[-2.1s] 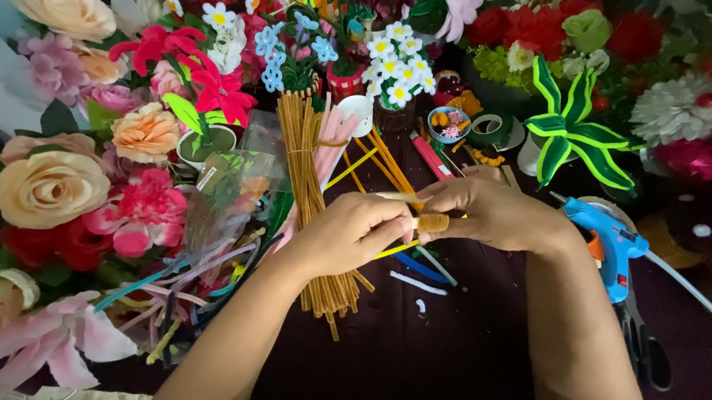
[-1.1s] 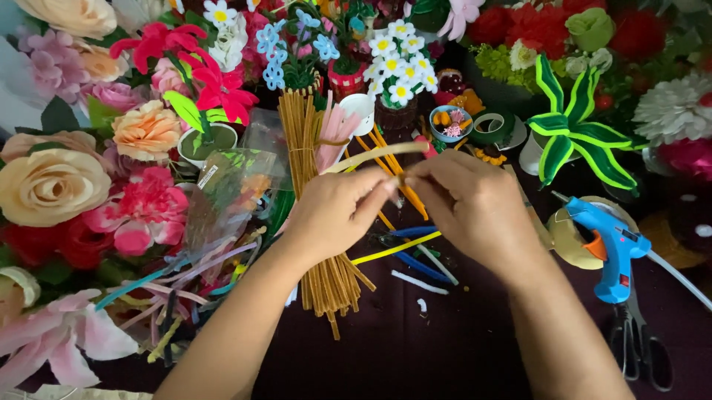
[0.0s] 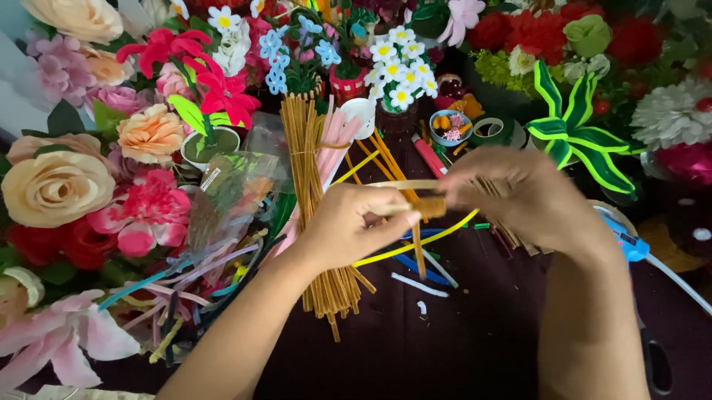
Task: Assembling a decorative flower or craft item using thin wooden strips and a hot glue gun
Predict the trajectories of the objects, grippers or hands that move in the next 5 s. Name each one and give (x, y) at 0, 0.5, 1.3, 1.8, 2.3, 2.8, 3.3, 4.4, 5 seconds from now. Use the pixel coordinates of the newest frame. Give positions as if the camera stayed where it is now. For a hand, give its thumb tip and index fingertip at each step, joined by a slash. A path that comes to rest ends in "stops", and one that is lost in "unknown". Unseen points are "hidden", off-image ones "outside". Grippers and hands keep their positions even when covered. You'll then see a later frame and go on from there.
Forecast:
cream plastic headband: (384, 186) (379, 188) (361, 178) (384, 175) (387, 187) (383, 193) (381, 200) (392, 190) (388, 186)
brown pipe cleaner: (428, 208) (433, 222) (417, 205) (405, 162) (426, 210) (432, 228) (430, 236) (416, 179) (435, 210)
left hand: (415, 219)/(416, 226) (420, 225)/(410, 236) (401, 214)/(406, 227) (386, 177)/(396, 196) (408, 212)/(405, 230) (415, 226)/(401, 249) (403, 236)/(394, 261) (399, 199)/(396, 216) (415, 214)/(394, 238)
right hand: (449, 201)/(435, 189) (432, 235)/(409, 230) (425, 199)/(426, 206) (399, 179)/(397, 179) (451, 186)/(438, 184) (428, 242)/(416, 244) (419, 218)/(425, 209) (444, 177)/(436, 186) (425, 235)/(404, 219)

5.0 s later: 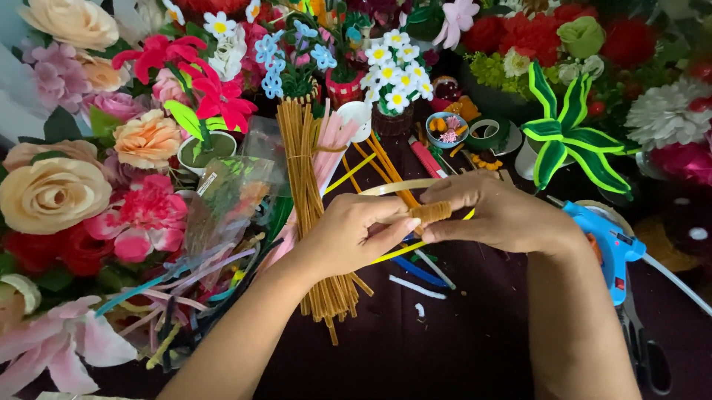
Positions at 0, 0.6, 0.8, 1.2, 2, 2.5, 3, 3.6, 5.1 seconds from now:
cream plastic headband: (384, 189) (378, 203) (369, 196) (368, 168) (382, 146) (397, 202) (412, 220) (473, 241) (364, 153)
brown pipe cleaner: (431, 212) (432, 238) (418, 227) (410, 205) (392, 155) (399, 163) (405, 163) (403, 163) (344, 132)
left hand: (411, 216)/(391, 240) (404, 240)/(384, 268) (401, 231)/(399, 257) (389, 191)/(399, 199) (373, 173)/(386, 197) (379, 177)/(387, 212) (378, 176)/(370, 217) (383, 178)/(361, 216) (329, 149)/(335, 180)
right hand: (421, 237)/(400, 221) (424, 220)/(419, 218) (409, 218)/(409, 210) (394, 180)/(401, 186) (379, 180)/(380, 181) (386, 189)/(386, 182) (388, 184)/(387, 166) (388, 180)/(388, 174) (339, 303)/(332, 313)

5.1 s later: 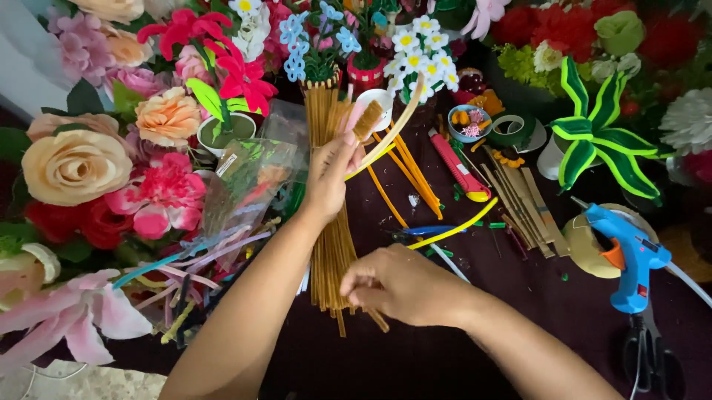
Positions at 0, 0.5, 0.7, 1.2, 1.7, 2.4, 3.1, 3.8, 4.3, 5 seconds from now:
cream plastic headband: (387, 142) (409, 165) (411, 184) (340, 162) (351, 171) (388, 170) (386, 178) (405, 187) (402, 187) (413, 196)
brown pipe cleaner: (368, 119) (356, 114) (345, 102) (362, 107) (385, 130) (395, 139) (406, 148) (405, 154) (404, 153) (413, 158)
brown pipe cleaner: (347, 261) (434, 227) (559, 200) (553, 298) (462, 274) (443, 252) stops
blue hot glue gun: (632, 247) (632, 247) (632, 247) (632, 247) (632, 247) (632, 247) (638, 243) (466, 212) (447, 216) (450, 219)
left hand: (352, 136)/(355, 168) (341, 137)/(348, 158) (334, 129)/(345, 144) (345, 124)/(373, 142) (377, 150)/(394, 165) (389, 160)/(403, 160) (397, 176)/(410, 179) (393, 173)/(412, 183) (392, 174)/(409, 185) (395, 174)/(409, 191)
right hand: (354, 292)/(347, 302) (580, 281)/(578, 304) (690, 225)/(685, 233) (556, 134)/(564, 112) (399, 187)/(388, 177) (638, 254)/(669, 267) (640, 260)/(630, 254) (451, 243)/(467, 233) (450, 242)/(459, 207) (454, 241)/(459, 207)

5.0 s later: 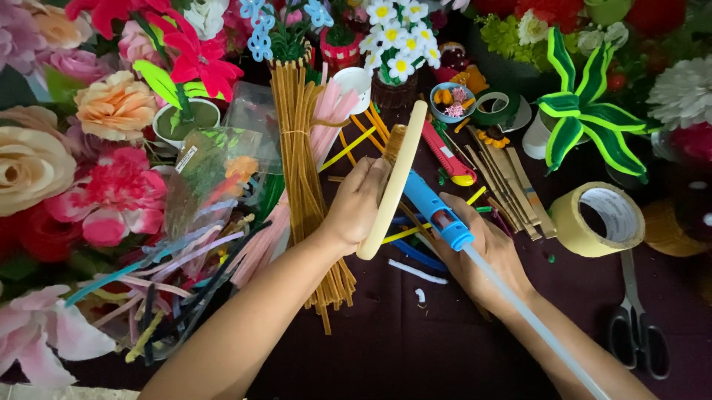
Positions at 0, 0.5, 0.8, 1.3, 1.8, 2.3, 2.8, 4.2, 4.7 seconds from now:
cream plastic headband: (396, 183) (395, 183) (397, 184) (395, 181) (385, 178) (355, 172) (360, 166) (340, 157) (347, 158)
brown pipe cleaner: (395, 142) (393, 141) (394, 141) (392, 140) (386, 137) (385, 135) (382, 130) (360, 114) (367, 115)
blue hot glue gun: (438, 212) (441, 212) (441, 213) (440, 213) (487, 200) (682, 207) (620, 214) stops
left hand: (377, 161)/(393, 177) (380, 160)/(396, 180) (380, 159)/(396, 180) (377, 159)/(393, 179) (377, 159)/(399, 174) (376, 163)/(394, 175) (372, 156)/(387, 171) (342, 137)/(363, 150) (353, 139)/(369, 154)
right hand: (441, 230)/(446, 194) (444, 229)/(447, 194) (442, 231)/(446, 195) (446, 231)/(449, 196) (461, 224)/(464, 218) (656, 219)/(624, 236) (608, 223)/(635, 257) (395, 135)/(385, 131) (385, 138)/(385, 145)

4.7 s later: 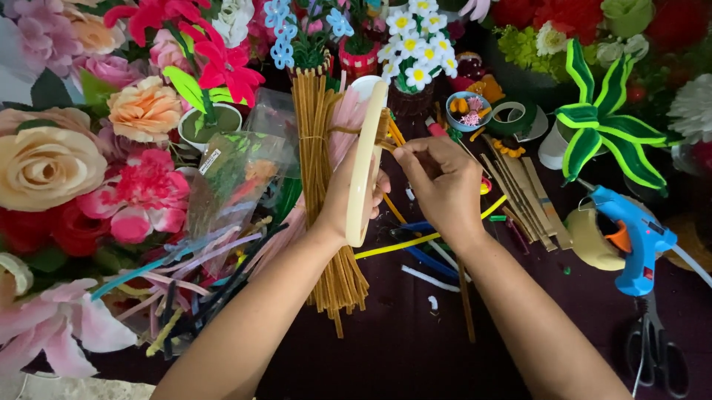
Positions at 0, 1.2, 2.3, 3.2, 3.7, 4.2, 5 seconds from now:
cream plastic headband: (363, 164) (371, 180) (359, 188) (315, 201) (429, 303) (438, 316) (438, 310)
brown pipe cleaner: (384, 123) (392, 133) (385, 136) (405, 141) (448, 199) (445, 187) (438, 164)
brown pipe cleaner: (461, 256) (471, 279) (473, 290) (475, 239) (504, 253) (530, 244) (477, 162)
left hand: (370, 146)/(385, 161) (385, 160)/(395, 161) (382, 156)/(397, 192) (398, 165)/(409, 187) (425, 212)/(420, 225) (410, 211)/(403, 222) (409, 170)/(417, 188)
right hand: (403, 146)/(402, 153) (403, 150)/(404, 156) (399, 154)/(402, 160) (400, 154)/(398, 155) (437, 191)/(420, 186) (425, 196)/(425, 191) (421, 178)/(421, 161)

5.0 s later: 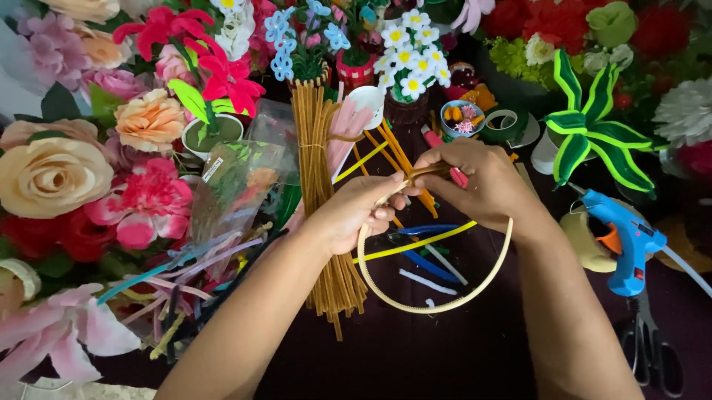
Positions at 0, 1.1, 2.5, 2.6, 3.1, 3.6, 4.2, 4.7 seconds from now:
cream plastic headband: (434, 310) (443, 287) (439, 283) (439, 283) (440, 281) (444, 260) (446, 277) (393, 197)
brown pipe cleaner: (432, 169) (408, 165) hidden hidden hidden (397, 131) (409, 138) (400, 139)
brown pipe cleaner: (467, 166) (406, 169) (398, 163) (399, 164) (396, 164) (427, 177) (446, 180) (490, 192)
left hand: (404, 174)/(412, 193) (394, 167)/(401, 183) (389, 162)/(391, 173) (390, 162)/(391, 173) (392, 160)/(400, 173) (371, 148)/(380, 163) (379, 153)/(390, 170) (382, 155)/(392, 150)
right hand: (416, 182)/(415, 165) (401, 169)/(400, 153) (410, 154)/(405, 156) (408, 153)/(405, 152) (414, 153)/(399, 153) (395, 162)/(394, 163) (389, 160)/(400, 149) (398, 155)/(400, 156)

